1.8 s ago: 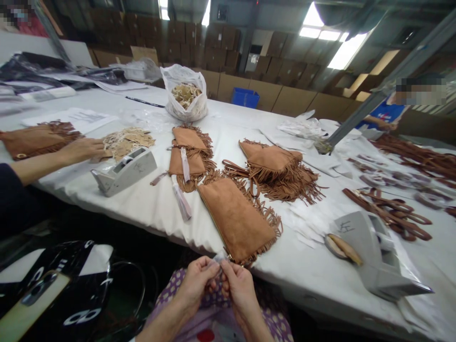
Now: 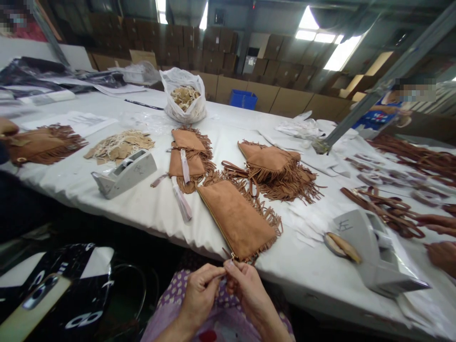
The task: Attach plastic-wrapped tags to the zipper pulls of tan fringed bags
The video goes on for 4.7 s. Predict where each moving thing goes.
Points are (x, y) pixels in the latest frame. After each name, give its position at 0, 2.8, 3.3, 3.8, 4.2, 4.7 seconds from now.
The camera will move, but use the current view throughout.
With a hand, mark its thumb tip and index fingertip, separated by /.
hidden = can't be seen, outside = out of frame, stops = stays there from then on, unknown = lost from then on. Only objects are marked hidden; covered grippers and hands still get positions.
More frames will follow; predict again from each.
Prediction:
plastic-wrapped strap tag: (226, 273) hidden hidden hidden (235, 280) (234, 276)
right hand: (225, 261)/(227, 274) (432, 284)/(443, 305) (453, 307)/(448, 319) (415, 336)/(403, 338) (242, 278)/(240, 288) (237, 270)/(236, 281)

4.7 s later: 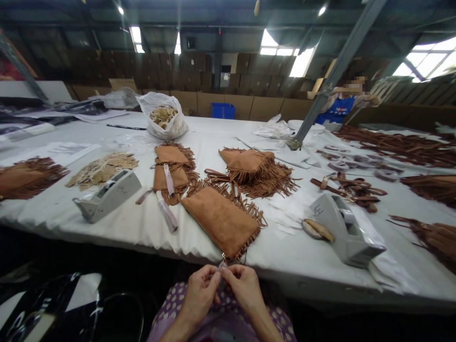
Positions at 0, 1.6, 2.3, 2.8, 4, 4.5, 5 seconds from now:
tan fringed suede bag: (222, 220) (222, 220) (222, 220) (222, 220) (218, 225) (200, 216) (168, 138)
plastic-wrapped strap tag: (220, 273) (220, 275) (219, 277) (222, 277) hidden (165, 249) (151, 192)
left hand: (222, 269)/(223, 276) (222, 271)/(221, 278) (220, 272)/(220, 284) (223, 270)/(218, 273) (211, 238)/(209, 236) (192, 217)/(191, 200) (160, 140)/(153, 132)
right hand: (222, 266)/(223, 277) (221, 271)/(222, 280) (222, 272)/(233, 259) (228, 271)/(233, 249) (241, 245)/(242, 247) (286, 240)/(277, 236) unknown

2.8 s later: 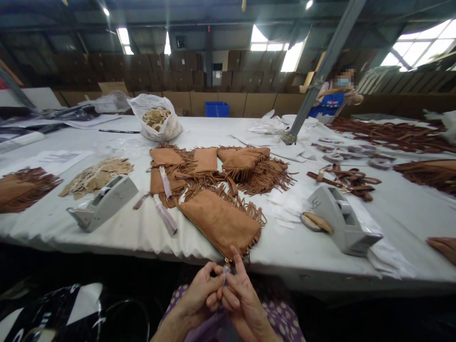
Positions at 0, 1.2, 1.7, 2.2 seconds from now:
tan fringed suede bag: (220, 220) (218, 225) (198, 218) (162, 141)
plastic-wrapped strap tag: (225, 276) hidden (166, 253) (147, 197)
left hand: (224, 270)/(220, 273) (211, 238)/(209, 236) (190, 220)/(188, 202) (154, 144)/(145, 135)
right hand: (230, 271)/(234, 248) (242, 244)/(242, 245) (286, 235)/(277, 231) unknown

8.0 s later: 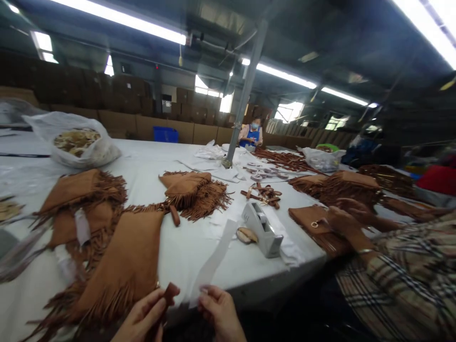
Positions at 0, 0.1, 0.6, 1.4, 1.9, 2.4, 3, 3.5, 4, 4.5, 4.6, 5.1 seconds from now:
clear plastic sleeve: (216, 258) (191, 268) (181, 313) (201, 282) (202, 280) (198, 283) (182, 298) (188, 317) (199, 329) outside outside outside
left hand: (170, 297)/(177, 295) (178, 301)/(184, 303) (170, 294)/(174, 304) (168, 306)/(162, 329) (168, 305)/(162, 327) (167, 308)/(162, 332) (163, 322)/(169, 284) (152, 325)/(160, 326) (118, 320)/(132, 332) outside outside outside
right hand: (201, 294)/(201, 288) (182, 313)/(183, 313) (168, 331)/(167, 336) (189, 284)/(190, 286) (192, 282)/(194, 281) (189, 283)/(188, 286) (164, 311)/(166, 305) (158, 326)/(162, 321) (155, 328)/(150, 325) (152, 338)/(145, 323) (150, 320)/(149, 318) (119, 313)/(126, 314)

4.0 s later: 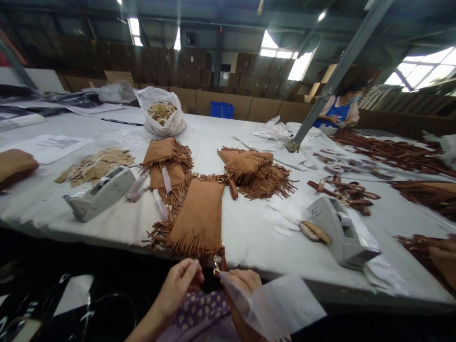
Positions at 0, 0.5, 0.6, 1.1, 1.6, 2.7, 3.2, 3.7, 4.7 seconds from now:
tan fringed suede bag: (199, 216) (199, 216) (199, 216) (199, 216) (199, 216) (199, 216) (203, 212) (214, 215) (217, 220)
clear plastic sleeve: (267, 304) (190, 296) (183, 302) (165, 306) (181, 288) hidden hidden (194, 273) (195, 279)
left hand: (198, 261)/(204, 273) (194, 296)/(191, 303) (182, 300)/(184, 305) (172, 300)/(175, 306) (189, 270)/(192, 276) (203, 275)/(201, 281) unknown
right hand: (226, 281)/(221, 276) (217, 285)/(211, 271) (216, 271)/(213, 268) (196, 256)/(198, 258) (198, 256)/(199, 260) (184, 275)/(172, 262) (219, 214)/(226, 201) (231, 215)/(243, 209) (222, 261)/(218, 257)

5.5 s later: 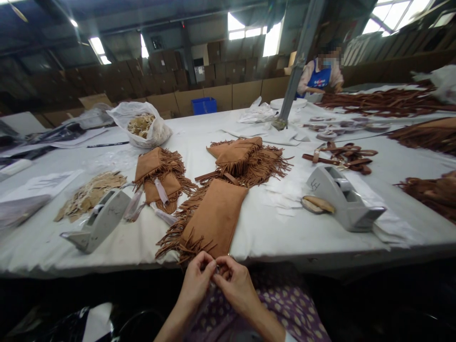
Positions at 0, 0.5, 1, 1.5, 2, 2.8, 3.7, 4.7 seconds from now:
clear plastic sleeve: (209, 283) (202, 295) (206, 301) (203, 300) (207, 294) (201, 298) (201, 299) (193, 319)
left hand: (218, 259)/(214, 266) (216, 275)/(211, 285) (214, 295)/(214, 298) (213, 296)/(215, 295) (209, 294)/(209, 300) (211, 278)/(211, 285) (211, 272)/(211, 281) (195, 266)/(205, 283)
right hand: (215, 273)/(214, 265) (237, 254)/(234, 249) (221, 277)/(220, 271) (217, 282)/(213, 286) (226, 268)/(226, 274) (224, 251)/(224, 243) (220, 265)/(211, 262) (199, 282)/(201, 289)

